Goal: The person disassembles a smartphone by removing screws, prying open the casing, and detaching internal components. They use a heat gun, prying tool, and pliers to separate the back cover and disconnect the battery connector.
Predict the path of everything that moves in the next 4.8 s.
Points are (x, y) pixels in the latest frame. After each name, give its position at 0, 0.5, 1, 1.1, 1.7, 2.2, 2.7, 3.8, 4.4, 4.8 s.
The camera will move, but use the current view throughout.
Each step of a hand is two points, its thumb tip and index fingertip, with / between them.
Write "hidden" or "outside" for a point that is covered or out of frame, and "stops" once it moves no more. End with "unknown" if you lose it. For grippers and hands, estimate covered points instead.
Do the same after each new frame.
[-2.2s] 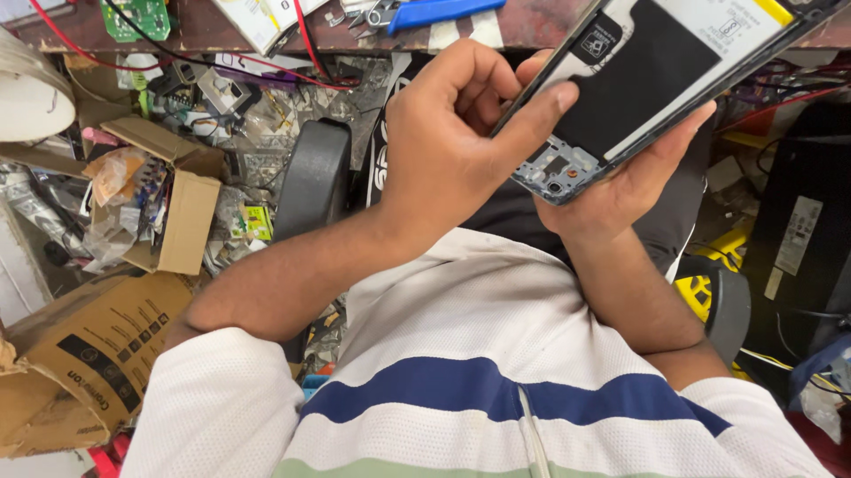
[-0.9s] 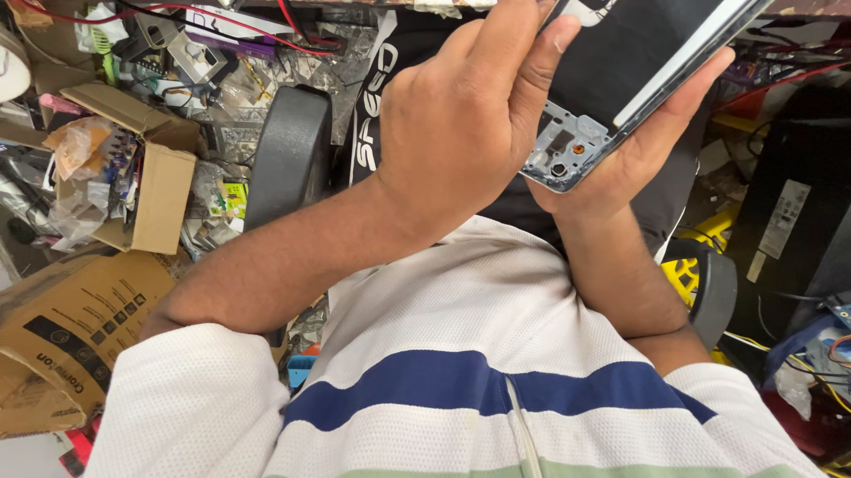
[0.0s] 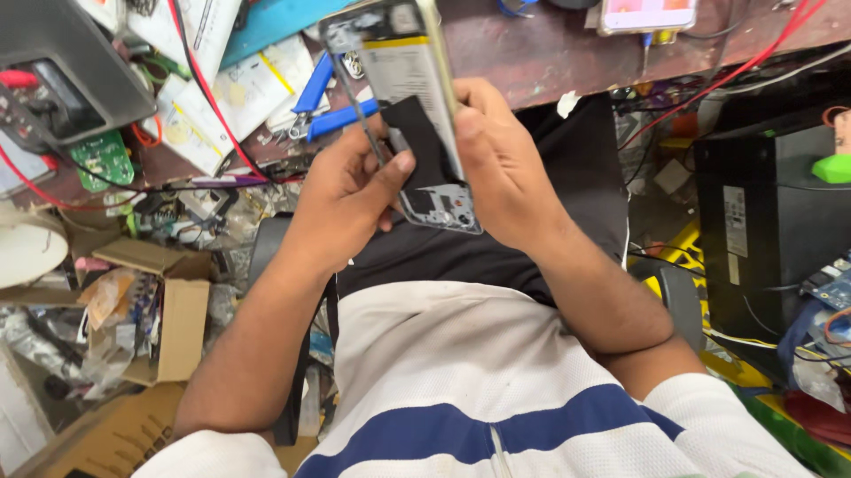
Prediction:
smartphone body with exposed battery: (406, 113) (320, 89) (353, 89) (352, 95) (368, 108) (414, 115) (376, 115) (395, 137) (387, 139) (369, 138)
silver phone frame with black sheet: (412, 122) (333, 91) (362, 88) (362, 94) (376, 108) (423, 114) (387, 113) (404, 135) (398, 136) (386, 137)
yellow patterned plastic card: hidden hidden hidden (606, 82) (579, 155) (603, 233) (600, 264) (522, 358) (569, 316) (545, 123)
left hand: (409, 158)/(407, 131) (360, 162)/(360, 98) (356, 125)/(373, 90) (359, 133)/(376, 92) (376, 132)/(399, 115) (412, 140)/(430, 131) (338, 130)/(389, 101) (419, 150)/(431, 147) (424, 156)/(411, 131) (446, 173)/(363, 108)

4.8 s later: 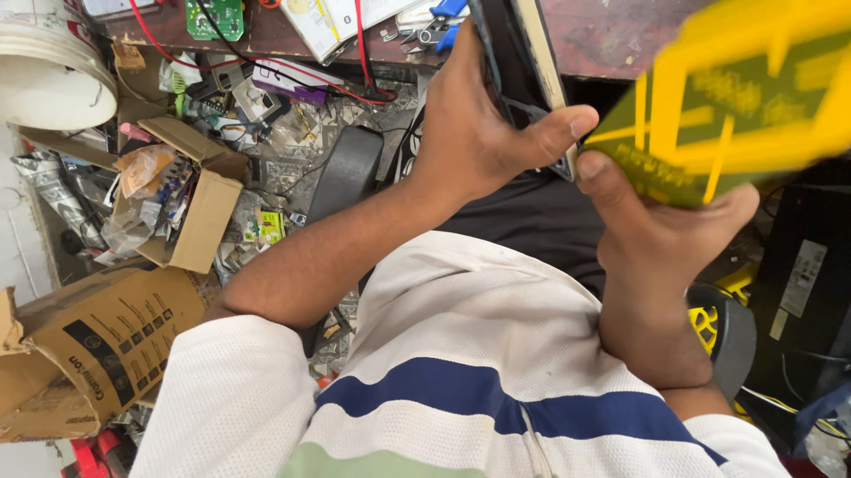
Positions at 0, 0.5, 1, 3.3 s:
smartphone body with exposed battery: (516, 60) (533, 63) (585, 88) (468, 5)
silver phone frame with black sheet: (535, 64) (545, 72) (590, 95) (473, 17)
yellow patterned plastic card: (738, 93) (721, 66) (756, 68) hidden
left hand: (590, 122)/(518, 24) (543, 63)/(516, 47) (591, 112)/(565, 67) outside
right hand: (594, 157)/(644, 137) (589, 151)/(623, 124) (646, 122)/(654, 114) (600, 7)/outside

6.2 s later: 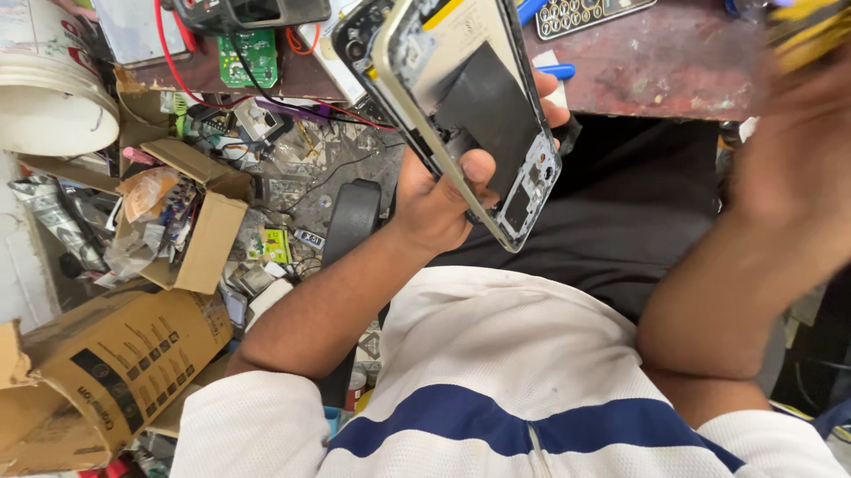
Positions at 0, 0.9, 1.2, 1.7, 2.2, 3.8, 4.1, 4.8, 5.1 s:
smartphone body with exposed battery: (455, 100) (451, 155) (435, 161) (442, 167) (453, 172) (523, 138) (527, 195) (546, 264) (549, 261)
silver phone frame with black sheet: (479, 113) (480, 164) (473, 177) (486, 184) (504, 190) (532, 145) (539, 197) (558, 273) (561, 271)
yellow patterned plastic card: hidden (527, 284) (528, 305) (547, 301) (620, 316) hidden hidden hidden hidden
left hand: (479, 160)/(520, 90) (513, 248)/(522, 122) (519, 248)/(520, 127) (515, 237)/(520, 129) (525, 262)/(515, 117) (518, 157)/(561, 127) (537, 161)/(559, 149) (557, 240)/(571, 237) (560, 239)/(576, 240)

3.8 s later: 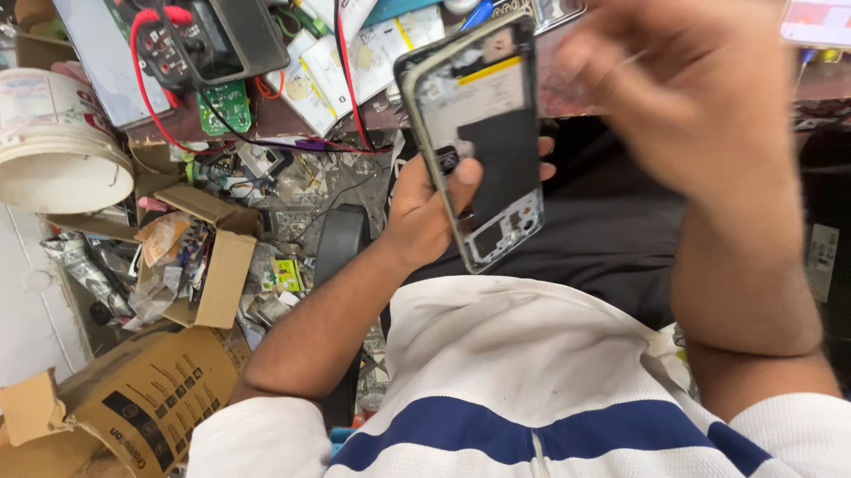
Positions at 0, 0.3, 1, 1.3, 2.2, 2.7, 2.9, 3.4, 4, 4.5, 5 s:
smartphone body with exposed battery: (476, 143) (496, 196) (529, 262) (531, 259) (532, 259) (526, 255) (524, 255) (478, 215) (464, 211) (468, 200) (470, 199)
silver phone frame with black sheet: (485, 149) (507, 197) (541, 269) (543, 267) (547, 266) (546, 262) (545, 261) (488, 214) (475, 216) (535, 193) (616, 193)
left hand: (470, 162)/(513, 129) (498, 164)/(523, 150) (534, 237)/(551, 233) (537, 236)/(556, 235) (534, 240)/(565, 243) (534, 263)/(571, 246) (530, 265)/(569, 246) (469, 220)/(498, 182) (447, 224)/(478, 174) (455, 210)/(491, 161) (451, 208)/(494, 159)
right hand: (575, 17)/(573, 8) (544, 145)/(548, 129) (577, 230)/(581, 214) (582, 224)/(589, 199) (595, 221)/(602, 199) (582, 214)/(587, 191) (576, 213)/(583, 183) (588, 242)/(601, 195) (521, 300)/(541, 240) (581, 268)/(577, 226) (655, 276)/(650, 290)

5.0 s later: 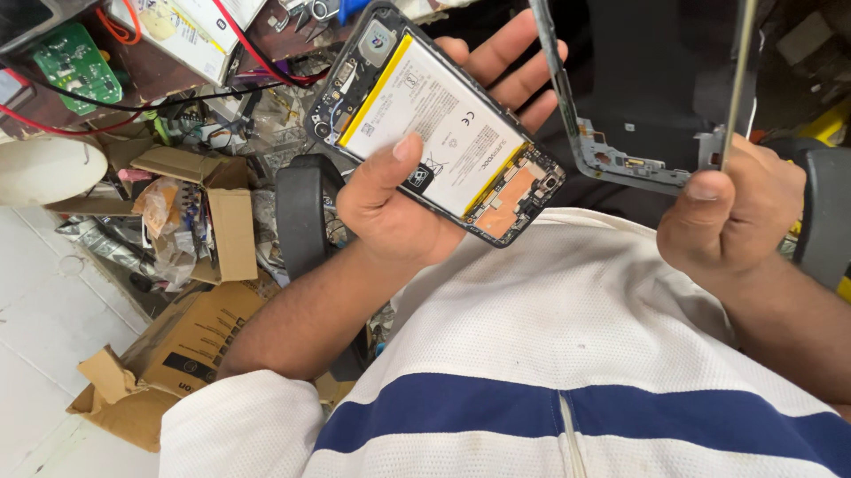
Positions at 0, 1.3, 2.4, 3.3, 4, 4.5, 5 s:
smartphone body with exposed battery: (435, 126) (478, 135) (470, 143) (476, 133) (467, 133) (494, 128) (511, 134)
silver phone frame with black sheet: (645, 66) (787, 10) outside outside outside stops
small black and silver speaker module: (376, 42) (458, 22) (490, 33) (499, 20) (493, 39) (537, 56) (562, 67)
left hand: (410, 145)/(460, 57) (503, 186)/(484, 84) (487, 156)/(423, 52) (490, 136)/(425, 39) (492, 143)/(423, 42) (500, 158)/(446, 51) (512, 169)/(464, 53)
right hand: (701, 176)/(692, 188) outside/(758, 84) (727, 68)/(696, 67) outside (511, 52)/(482, 31) (550, 29)/(560, 45) (574, 27)/(585, 57)

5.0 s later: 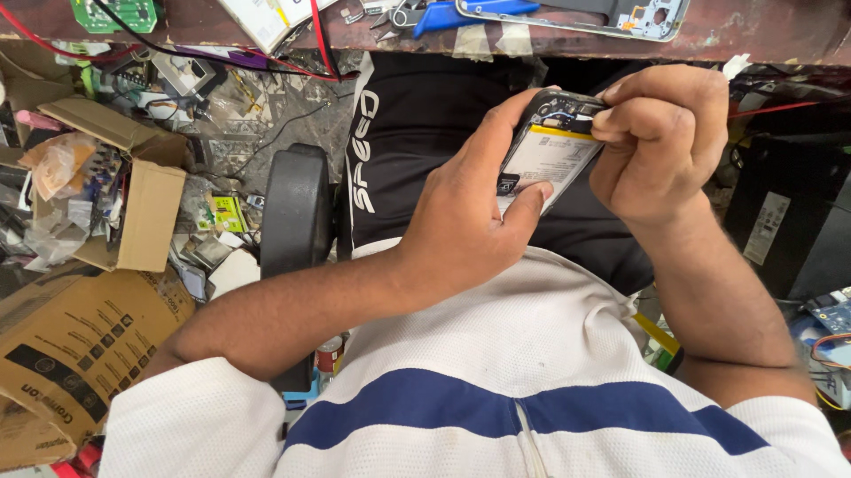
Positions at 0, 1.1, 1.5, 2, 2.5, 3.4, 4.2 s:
smartphone body with exposed battery: (548, 159) (539, 170) (538, 201) (545, 183) (549, 179) (565, 190) (585, 196)
small black and silver speaker module: (602, 117) (677, 169) (739, 153) (676, 165) (677, 168) (658, 183) (655, 195)
left hand: (541, 188)/(529, 87) (532, 190)/(518, 100) (549, 203)/(534, 120) (550, 202)/(528, 115) (547, 202)/(533, 109) (558, 222)/(549, 134) (552, 223)/(587, 156)
right hand: (614, 92)/(620, 114) (712, 166)/(667, 154) (757, 136)/(730, 204) (721, 136)/(647, 118) (724, 139)/(639, 124) (701, 156)/(641, 147) (616, 192)/(605, 185)

